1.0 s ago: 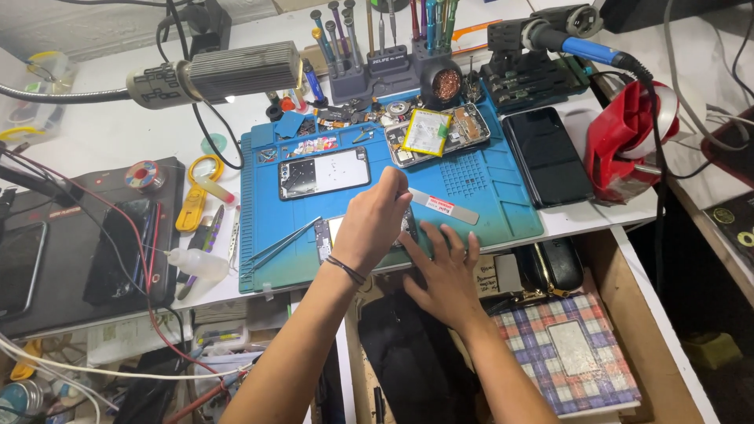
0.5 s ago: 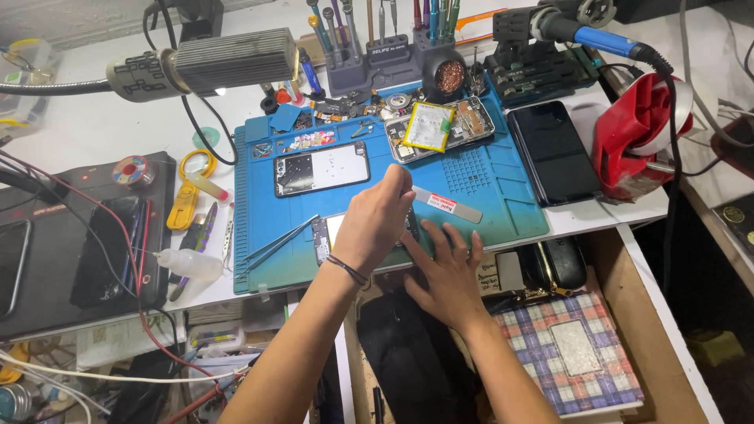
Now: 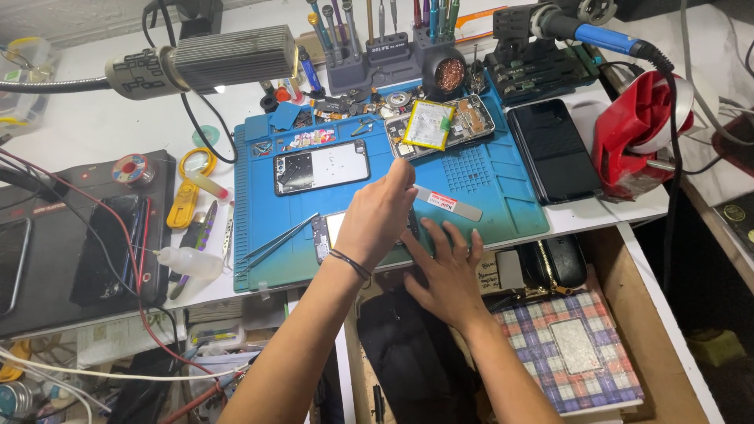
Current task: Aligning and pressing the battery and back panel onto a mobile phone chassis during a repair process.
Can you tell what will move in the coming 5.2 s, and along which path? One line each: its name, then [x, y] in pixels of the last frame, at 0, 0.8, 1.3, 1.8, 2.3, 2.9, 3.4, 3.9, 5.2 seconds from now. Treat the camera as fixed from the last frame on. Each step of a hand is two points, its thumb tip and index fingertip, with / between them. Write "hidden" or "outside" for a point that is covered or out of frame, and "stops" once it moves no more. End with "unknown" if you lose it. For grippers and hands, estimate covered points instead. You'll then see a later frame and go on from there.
left hand: [411, 191]/[410, 186] [411, 202]/[411, 188] [435, 198]/[412, 175] [432, 204]/[414, 180] [425, 201]/[407, 178] [413, 205]/[401, 181] [416, 205]/[404, 181] [394, 183]/[403, 171] [401, 184]/[420, 173]

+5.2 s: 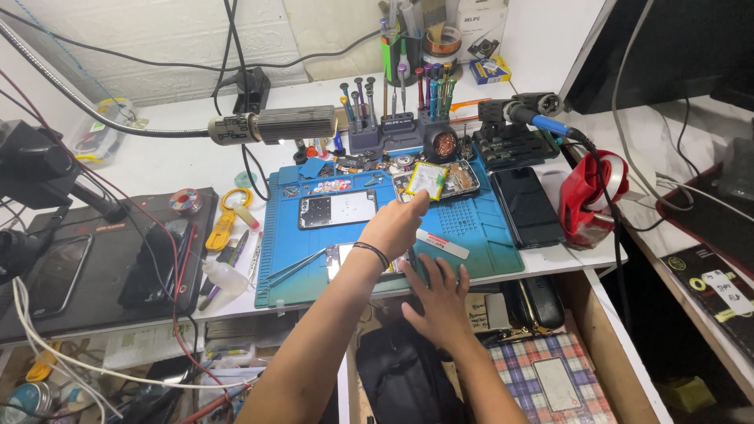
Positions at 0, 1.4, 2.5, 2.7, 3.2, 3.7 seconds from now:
small precision screwdriver: [413, 245] [414, 245] hidden hidden [408, 232] [338, 201]
left hand: [403, 222]/[418, 214] [397, 230]/[424, 214] [426, 226]/[412, 205] [426, 224]/[410, 208] [401, 210]/[406, 204] [348, 205]/[350, 186]

